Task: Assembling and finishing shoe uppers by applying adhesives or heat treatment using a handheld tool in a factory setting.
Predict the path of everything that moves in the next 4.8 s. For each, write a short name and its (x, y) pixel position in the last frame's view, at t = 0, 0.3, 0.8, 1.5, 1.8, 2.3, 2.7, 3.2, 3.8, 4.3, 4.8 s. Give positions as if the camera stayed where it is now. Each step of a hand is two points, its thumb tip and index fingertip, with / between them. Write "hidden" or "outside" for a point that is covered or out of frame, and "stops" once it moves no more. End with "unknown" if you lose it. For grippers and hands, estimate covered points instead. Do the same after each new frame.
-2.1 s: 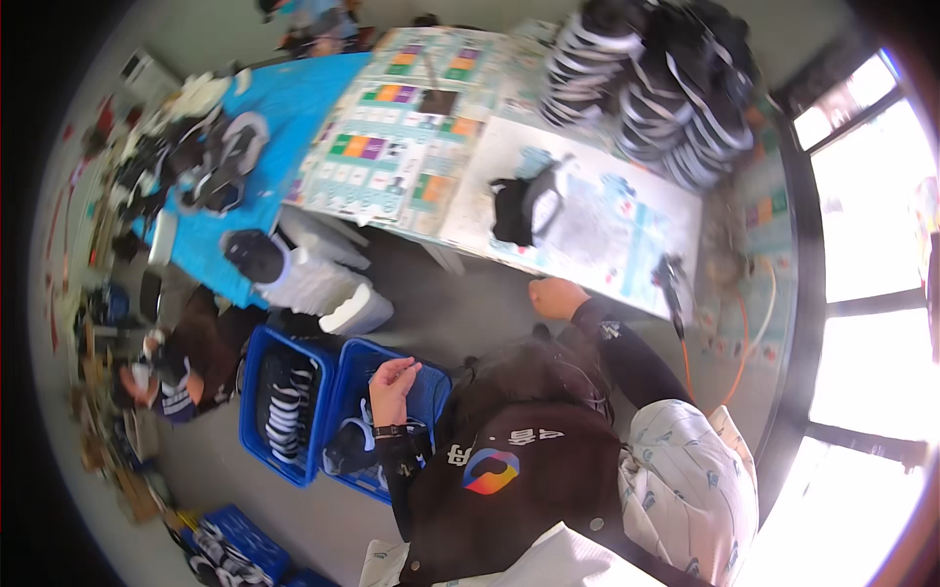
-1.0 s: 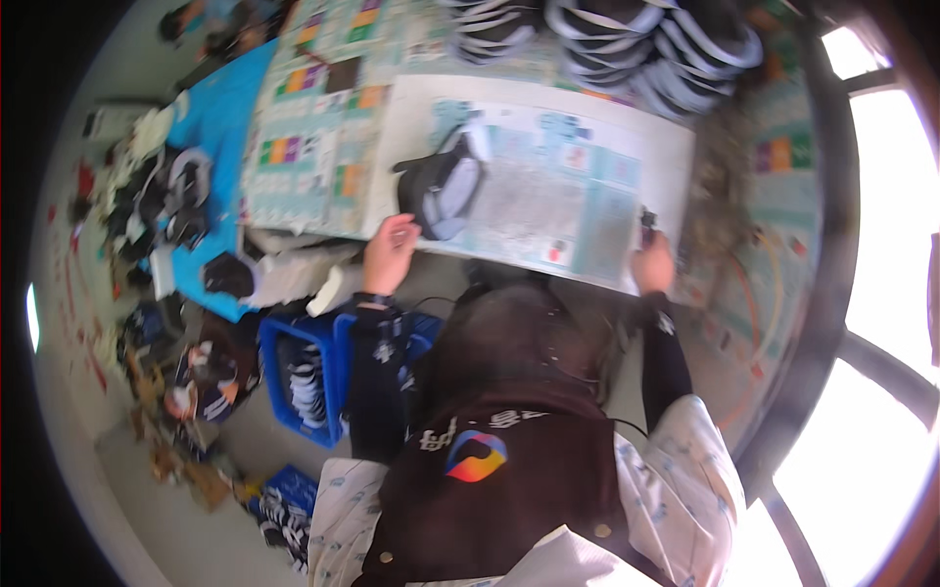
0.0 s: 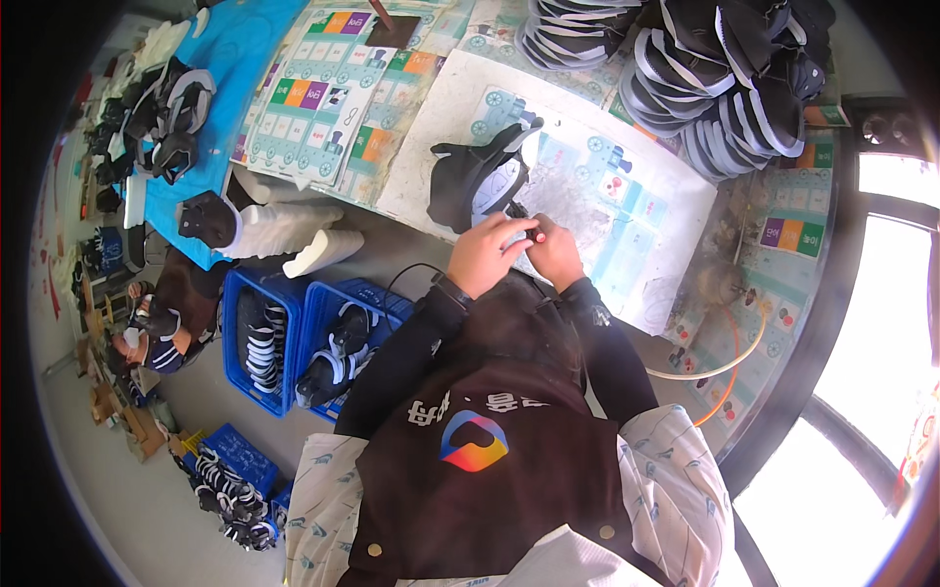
left hand: (528, 237)/(533, 217) (533, 241)/(544, 228) (541, 245)/(550, 228) (539, 250)/(556, 227) (539, 247)/(558, 225) (537, 245)/(557, 226) (541, 242)/(553, 226) (547, 240)/(552, 225) (536, 245)/(552, 224) (544, 240)/(550, 226) (542, 240)/(545, 228)

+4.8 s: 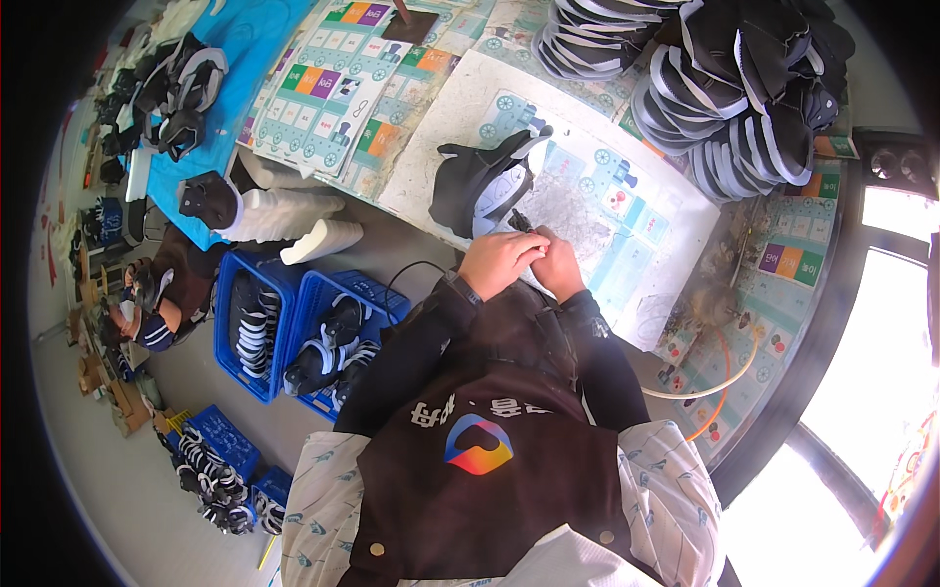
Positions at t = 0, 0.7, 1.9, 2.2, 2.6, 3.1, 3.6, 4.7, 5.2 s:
black spray gun with red knobs: (524, 226) (524, 225) (529, 227) (532, 221) (522, 223) (520, 224) (517, 223) (531, 224) (548, 216)
left hand: (541, 249)/(545, 237) (538, 253)/(544, 238) (528, 269)/(537, 245) (529, 266)/(537, 242) (532, 249)/(541, 226) (531, 246)/(538, 234) (530, 247)/(537, 236) (465, 209)/(465, 202) (463, 209)/(462, 202)
right hand: (527, 237)/(531, 236) (527, 232)/(534, 238) (534, 234)/(535, 228) (537, 230)/(540, 227) (522, 241)/(526, 228) (522, 236)/(528, 235) (520, 238)/(524, 236) (532, 234)/(535, 229) (547, 229)/(550, 225)

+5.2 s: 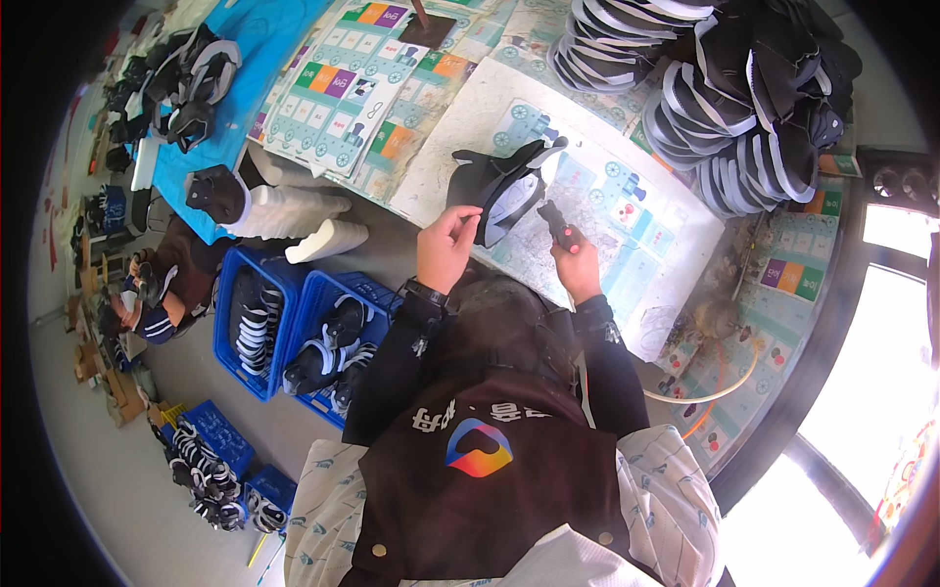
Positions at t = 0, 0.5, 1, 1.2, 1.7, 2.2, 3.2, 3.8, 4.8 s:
black spray gun with red knobs: (558, 226) (546, 232) (564, 230) (558, 236) (569, 235) (597, 252) (641, 267) (557, 247) (535, 238)
left hand: (476, 216)/(476, 209) (476, 216)/(477, 209) (475, 215)/(475, 207) (475, 216)/(476, 209) (474, 218)/(475, 211) (465, 215)/(466, 208) (453, 204)/(454, 196) (538, 163)/(526, 143) (534, 166)/(519, 146)
right hand: (557, 239)/(560, 235) (553, 243)/(555, 237) (561, 246)/(564, 241) (561, 250)/(563, 244) (566, 249)/(569, 244) (595, 272)/(581, 254) (632, 293)/(621, 271) (561, 257)/(561, 250) (540, 251)/(537, 244)

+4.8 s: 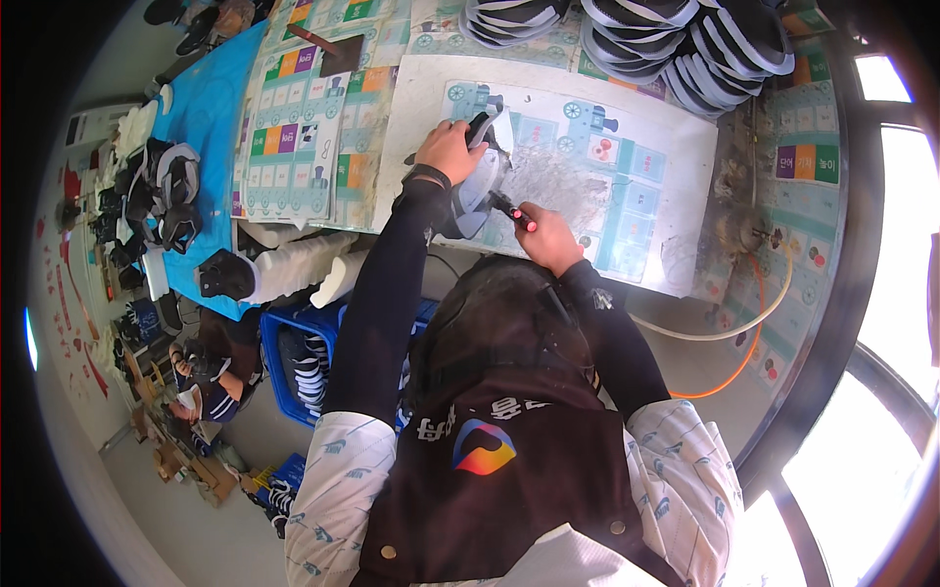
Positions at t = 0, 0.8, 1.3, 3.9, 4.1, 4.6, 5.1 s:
black and grey shoe upper: (470, 176) (472, 180) (478, 177) (496, 164) (496, 170) (503, 167) (510, 156)
black spray gun with red knobs: (513, 211) (512, 228) (520, 220) (534, 207) (529, 209) (541, 211) (534, 217)
left hand: (484, 141)/(464, 127) (495, 131)/(472, 119) (498, 123)/(478, 112) (490, 151)/(484, 143) (484, 160)/(480, 148) (505, 158)/(497, 142) (525, 155)/(515, 123)
right hand: (522, 222)/(518, 216) (524, 232)/(521, 226) (529, 231)/(527, 228) (547, 218)/(543, 212) (542, 219)/(537, 213) (550, 218)/(546, 212) (546, 225)/(542, 219)

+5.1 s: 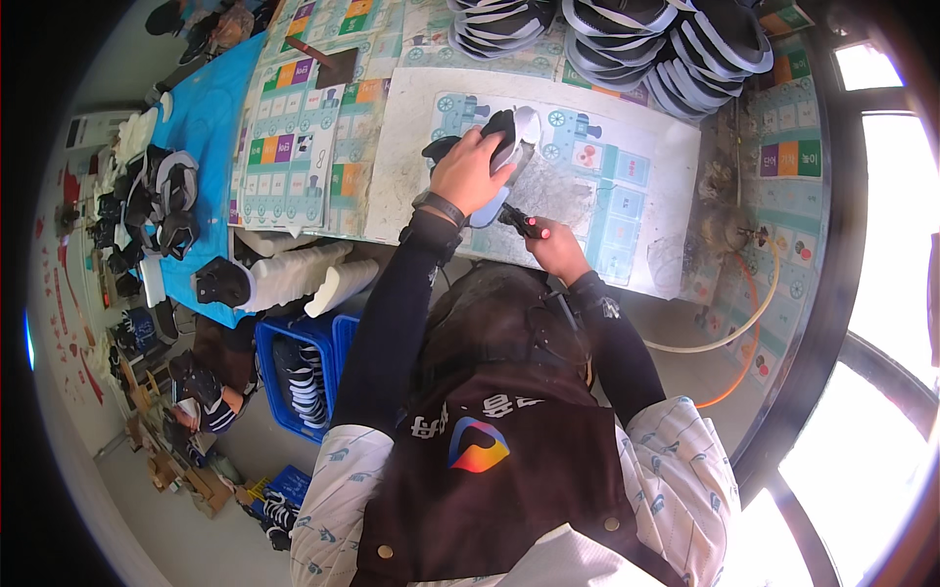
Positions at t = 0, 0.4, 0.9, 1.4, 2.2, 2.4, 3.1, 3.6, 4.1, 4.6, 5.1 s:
black spray gun with red knobs: (521, 222) (527, 219) (533, 214) (621, 287) (639, 319) (640, 315) (653, 316) (650, 306) (584, 265) (556, 258) (526, 250)
white glue hose: (750, 324) (750, 324) (750, 324) (750, 324) (733, 325) (742, 317) (733, 343) (754, 327) stops
left hand: (511, 159)/(501, 129) (510, 162)/(500, 128) (515, 158)/(504, 124) (717, 227)/(724, 204) (746, 185)/(746, 184) (742, 190)/(738, 185) (736, 228)/(736, 219) (726, 233)/(739, 205) (576, 266)/(577, 237) (536, 286)/(547, 275) (527, 262)/(539, 250)
right hand: (533, 229)/(529, 223) (533, 234)/(530, 223) (534, 228)/(532, 222) (620, 307)/(624, 298) (640, 339)/(646, 326) (643, 335)/(648, 324) (652, 335)/(654, 326) (646, 316)/(649, 307) (582, 269)/(582, 258) (537, 274)/(531, 261) (522, 253)/(525, 243)

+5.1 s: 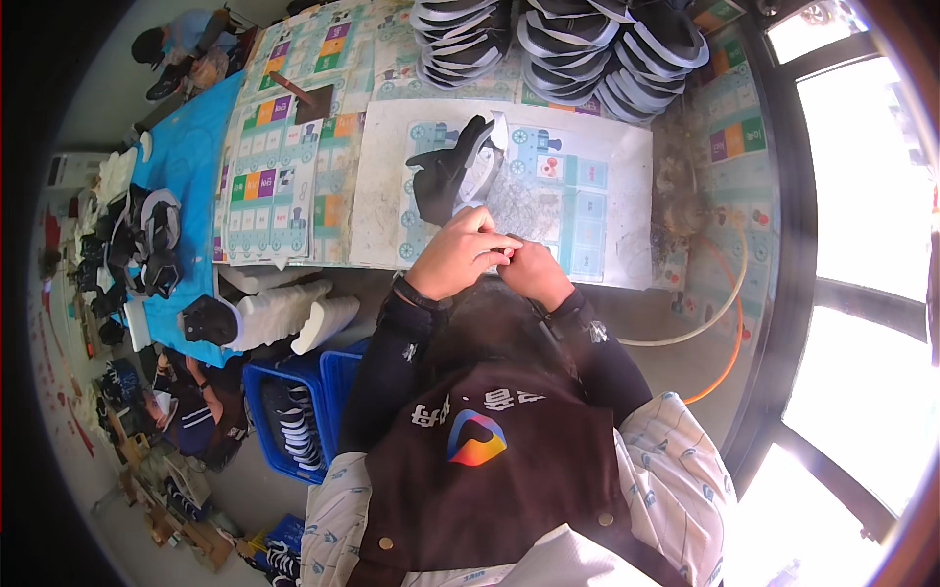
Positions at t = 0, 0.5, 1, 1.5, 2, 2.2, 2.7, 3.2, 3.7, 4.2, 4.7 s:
black and grey shoe upper: (458, 172) (458, 172) (458, 172) (458, 172) (475, 177) (474, 177) (478, 176) (480, 176) (463, 198) (444, 191) (452, 185)
black spray gun with red knobs: (504, 249) (503, 242) (502, 242) (504, 241) (516, 217) (511, 221) (512, 212) (514, 213) (498, 231) (499, 235) (492, 225)
left hand: (507, 255)/(516, 243) (508, 246)/(511, 232) (508, 250)/(508, 237) (505, 246)/(497, 216) (492, 143)/(473, 122) (492, 137)/(475, 122) (504, 123)/(486, 118) (505, 125)/(487, 123) (479, 169)/(475, 143) (437, 170)/(438, 157) (453, 171)/(449, 159)
right hand: (501, 256)/(502, 248) (501, 250)/(504, 244) (500, 251)/(503, 244) (505, 247)/(504, 237) (517, 229)/(515, 218) (518, 229)/(515, 216) (519, 224)/(515, 217) (518, 227)/(516, 219) (509, 238)/(505, 232) (509, 245)/(506, 241) (501, 233)/(501, 228)

